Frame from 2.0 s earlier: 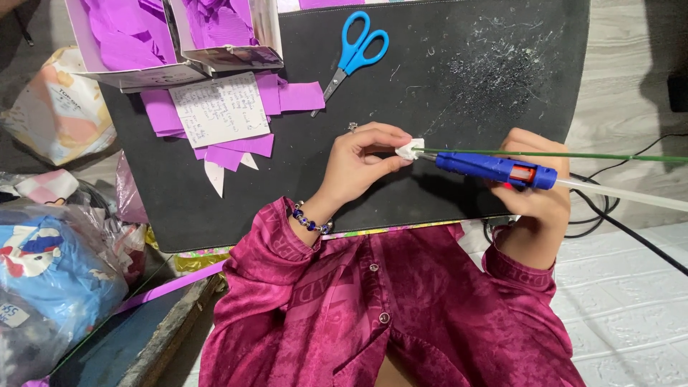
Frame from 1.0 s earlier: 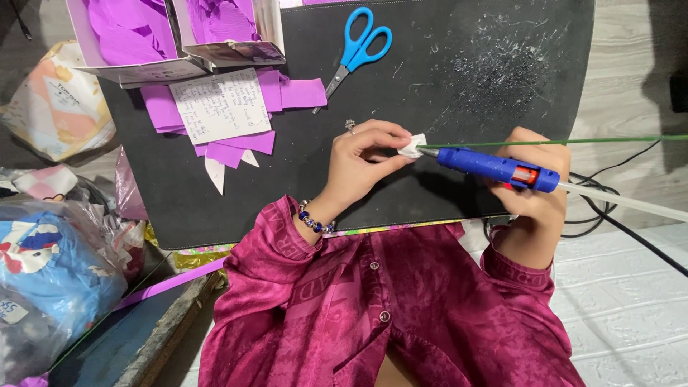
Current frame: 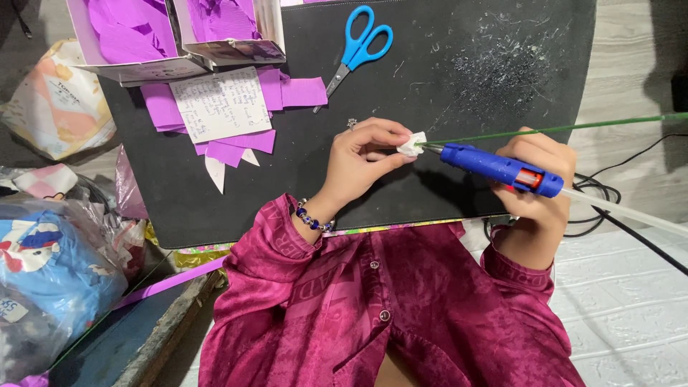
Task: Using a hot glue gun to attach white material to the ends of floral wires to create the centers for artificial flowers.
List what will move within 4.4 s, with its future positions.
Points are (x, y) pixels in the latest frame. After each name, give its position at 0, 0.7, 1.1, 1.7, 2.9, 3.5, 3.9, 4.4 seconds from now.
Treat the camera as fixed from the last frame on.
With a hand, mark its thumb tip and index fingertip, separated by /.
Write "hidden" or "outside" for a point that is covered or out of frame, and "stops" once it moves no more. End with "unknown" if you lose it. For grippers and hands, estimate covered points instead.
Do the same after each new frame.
blue hot glue gun: (502, 169) (499, 167) (509, 164) (503, 165) (518, 104) stops
green floral wire with white tip: (543, 130) (542, 139) (540, 104) (538, 98) (449, 73) (464, 86) (475, 88) (513, 96)
left hand: (411, 159)/(407, 144) (412, 158)/(408, 145) (409, 157)/(405, 141) (410, 157)/(403, 140) (409, 151)/(411, 135) (416, 168)/(418, 153) (409, 170)/(413, 162) (407, 187)/(410, 179)
right hand: (489, 173)/(497, 169) (486, 168)/(494, 165) (493, 166)/(502, 167) (486, 167)/(495, 167) (535, 155)/(527, 136) (424, 159)/(426, 152) (413, 171)/(420, 163) (404, 187)/(413, 178)

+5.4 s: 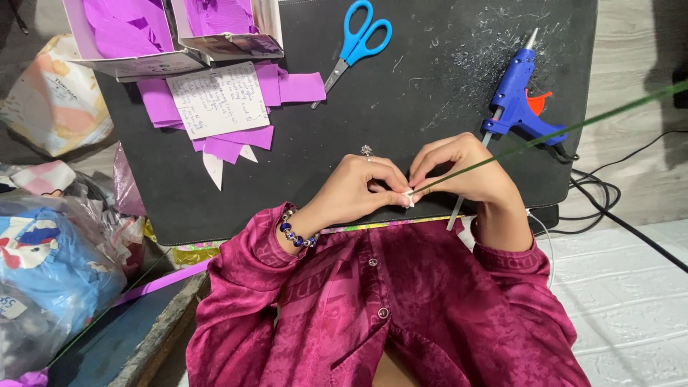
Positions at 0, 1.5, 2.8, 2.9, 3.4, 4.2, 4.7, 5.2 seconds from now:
green floral wire with white tip: (543, 140) (493, 86) (400, 83) (404, 83) (433, 85) (462, 98) (452, 91) (446, 91)
left hand: (409, 202)/(409, 194) (406, 170)/(406, 165) (396, 162)/(399, 155) (397, 163)/(399, 153) (397, 163)/(400, 151) (401, 188)/(403, 181) (398, 199)/(400, 192) (400, 202)/(401, 194)
right hand: (407, 200)/(411, 188) (408, 173)/(412, 168) (407, 165)/(409, 153) (404, 165)/(409, 156) (405, 166)/(407, 164) (404, 190)/(396, 171) (401, 205)/(391, 175) (401, 210)/(392, 177)

